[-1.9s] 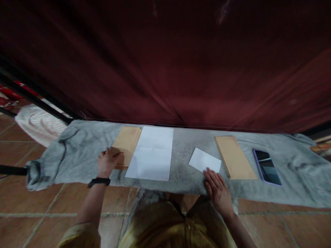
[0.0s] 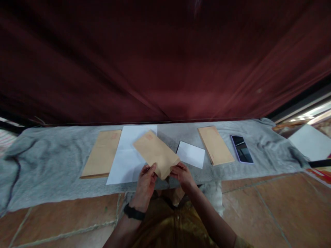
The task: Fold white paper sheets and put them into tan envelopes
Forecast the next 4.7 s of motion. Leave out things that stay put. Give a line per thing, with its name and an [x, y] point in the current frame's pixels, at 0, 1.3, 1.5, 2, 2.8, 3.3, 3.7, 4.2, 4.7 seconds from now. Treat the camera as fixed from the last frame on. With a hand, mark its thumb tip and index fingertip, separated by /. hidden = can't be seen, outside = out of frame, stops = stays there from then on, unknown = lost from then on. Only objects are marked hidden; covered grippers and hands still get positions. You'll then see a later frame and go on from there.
tan envelope: [156, 154] [153, 159] [151, 159] [149, 160] [126, 157] stops
left hand: [157, 165]/[151, 168] [164, 181]/[173, 156] [164, 179]/[174, 154] [163, 177]/[172, 153] [132, 169]/[146, 149] [136, 173]/[147, 150] [173, 174]/[177, 157] [181, 177]/[182, 160] [185, 158]/[188, 148]
right hand: [173, 166]/[171, 165] [171, 166]/[169, 164] [171, 164]/[168, 160] [173, 164]/[170, 159] [179, 163]/[179, 154] [183, 171]/[182, 159] [190, 174]/[189, 162] [194, 176]/[196, 163] [191, 173]/[191, 161]

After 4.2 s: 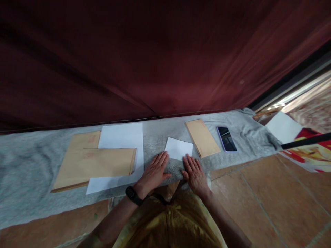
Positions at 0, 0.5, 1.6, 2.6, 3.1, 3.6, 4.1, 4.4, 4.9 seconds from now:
folded white paper: [179, 149] [179, 149] [178, 151] [169, 151] stops
left hand: [170, 174]/[170, 157] [173, 154]/[175, 144] [172, 145]/[171, 141] [156, 147]/[158, 143] [165, 168]/[167, 160] [167, 176]/[167, 166] [166, 176]/[167, 165] [166, 175]/[167, 164] [163, 170]/[164, 159]
right hand: [183, 172]/[184, 158] [180, 169]/[179, 157] [182, 169]/[180, 158] [175, 172]/[172, 162] [175, 171]/[173, 161] [161, 158]/[158, 150] [162, 156]/[159, 148] [162, 156]/[159, 149] [163, 153]/[161, 145]

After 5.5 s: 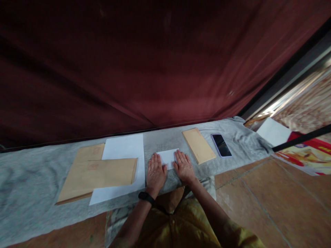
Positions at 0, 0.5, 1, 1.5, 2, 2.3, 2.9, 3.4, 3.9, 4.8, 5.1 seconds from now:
folded white paper: [168, 159] [169, 159] [167, 160] [168, 160] [176, 158] stops
left hand: [165, 166]/[159, 156] [161, 167]/[159, 156] [162, 167]/[158, 157] [162, 168]/[158, 157] [169, 168]/[166, 156] [177, 174]/[174, 161] [173, 176]/[171, 162] [171, 167]/[171, 156] [173, 161]/[168, 151] [167, 189]/[165, 182] [161, 183]/[163, 178]
right hand: [175, 164]/[175, 153] [163, 162]/[163, 154] [172, 163]/[174, 152] [179, 156]/[179, 150] [187, 156]/[185, 157] [188, 156]/[186, 155] [180, 167]/[178, 158] [177, 166]/[180, 157] [178, 166]/[182, 156] [181, 167]/[186, 157] [181, 167]/[186, 157]

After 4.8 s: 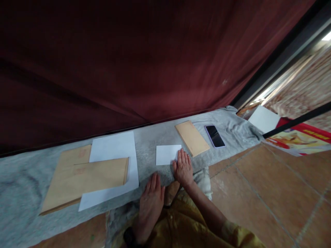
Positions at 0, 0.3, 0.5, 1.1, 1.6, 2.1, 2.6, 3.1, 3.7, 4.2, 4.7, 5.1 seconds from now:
left hand: [162, 185]/[160, 178] [155, 181]/[157, 175] [164, 173]/[165, 163] [164, 175]/[164, 161] [167, 159]/[164, 149] [170, 159]/[162, 148] [167, 159]/[162, 148] [166, 160]/[160, 149] [159, 162]/[157, 152] [158, 168]/[160, 157] [159, 170]/[165, 164] [159, 168]/[165, 164]
right hand: [175, 162]/[179, 151] [175, 162]/[179, 151] [174, 162]/[179, 152] [165, 171]/[163, 160] [170, 174]/[169, 162] [178, 166]/[176, 158] [170, 157]/[171, 148] [171, 157]/[173, 147] [171, 157]/[173, 147] [171, 157]/[173, 147] [169, 166]/[166, 156] [169, 165]/[165, 159]

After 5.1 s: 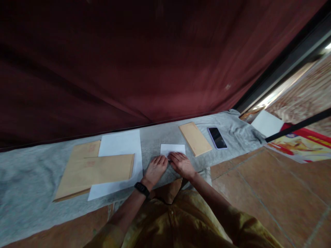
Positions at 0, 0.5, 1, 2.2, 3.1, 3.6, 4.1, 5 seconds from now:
folded white paper: [173, 153] [171, 159] [171, 160] [171, 160] [172, 160] [172, 160] [172, 161] [171, 153]
left hand: [163, 165]/[168, 162] [160, 153]/[161, 153] [159, 158]/[159, 154] [159, 178]/[162, 167] [168, 162]/[169, 152] [168, 163]/[169, 152] [163, 160]/[161, 150] [164, 162]/[167, 156]
right hand: [172, 163]/[168, 157] [175, 149]/[170, 149] [165, 158]/[162, 154] [163, 163]/[160, 155] [173, 162]/[172, 154] [181, 160]/[180, 152] [180, 154]/[177, 154] [182, 163]/[176, 162]

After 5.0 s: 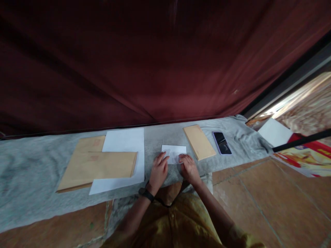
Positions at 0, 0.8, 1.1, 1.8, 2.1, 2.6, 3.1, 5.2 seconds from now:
tan envelope: [109, 165] [109, 165] [109, 165] [109, 165] [107, 165] [107, 166] [130, 160] [130, 164]
left hand: [166, 163]/[170, 157] [168, 169]/[168, 158] [170, 157]/[169, 149] [166, 163]/[163, 151] [136, 167]/[135, 161] [131, 166]/[134, 163] [154, 163]/[154, 160] [145, 175]/[153, 153]
right hand: [184, 166]/[178, 163] [170, 161]/[170, 152] [172, 161]/[170, 152] [173, 162]/[176, 152] [173, 162]/[176, 152] [173, 162]/[177, 152] [173, 162]/[176, 152] [153, 161]/[153, 163]

